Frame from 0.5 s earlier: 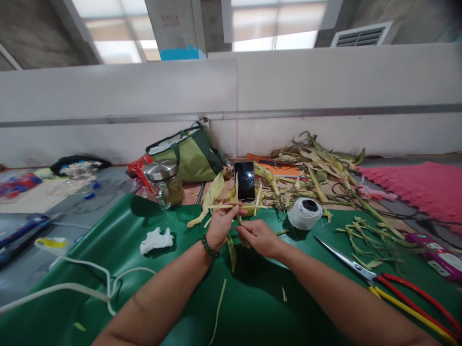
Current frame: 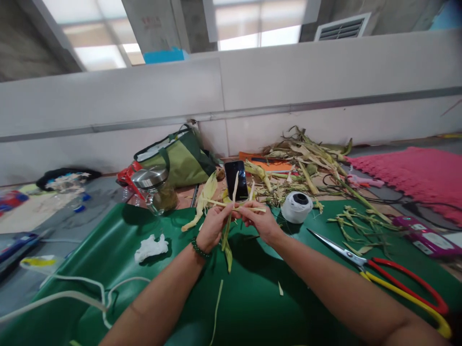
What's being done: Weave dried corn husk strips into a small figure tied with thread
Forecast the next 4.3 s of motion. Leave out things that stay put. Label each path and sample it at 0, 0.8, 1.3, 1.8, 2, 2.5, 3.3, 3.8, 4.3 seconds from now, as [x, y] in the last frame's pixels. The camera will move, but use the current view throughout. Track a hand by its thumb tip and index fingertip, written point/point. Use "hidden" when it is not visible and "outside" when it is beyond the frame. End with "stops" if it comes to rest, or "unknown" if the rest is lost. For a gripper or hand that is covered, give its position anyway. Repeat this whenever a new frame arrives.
woven corn husk strip figure: [232, 210] [227, 208] [233, 223] [234, 212] [234, 213] [237, 214] [235, 214] [236, 213] [239, 216]
left hand: [237, 203]/[238, 214] [234, 203]/[235, 211] [243, 230]/[240, 235] [237, 209]/[238, 223] [239, 207]/[239, 218] [243, 209]/[247, 216] [245, 213]/[245, 213] [245, 213]/[248, 212] [250, 217]/[248, 222]
right hand: [238, 207]/[241, 209] [247, 199]/[250, 200] [231, 229]/[230, 214] [239, 212]/[240, 212] [239, 215]/[237, 218] [244, 213]/[242, 218] [230, 231]/[229, 233] [237, 213]/[240, 216] [241, 208]/[248, 217]

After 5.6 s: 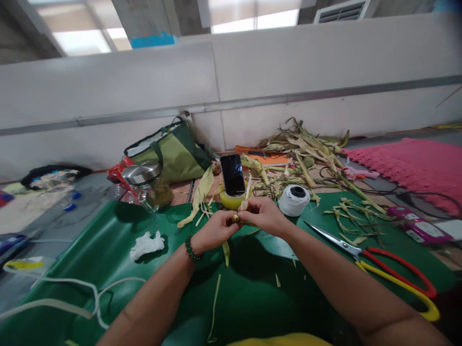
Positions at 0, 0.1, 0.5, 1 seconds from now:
left hand: [245, 225]/[242, 231] [245, 227]/[243, 232] [246, 228]/[243, 232] [244, 218]/[238, 222]

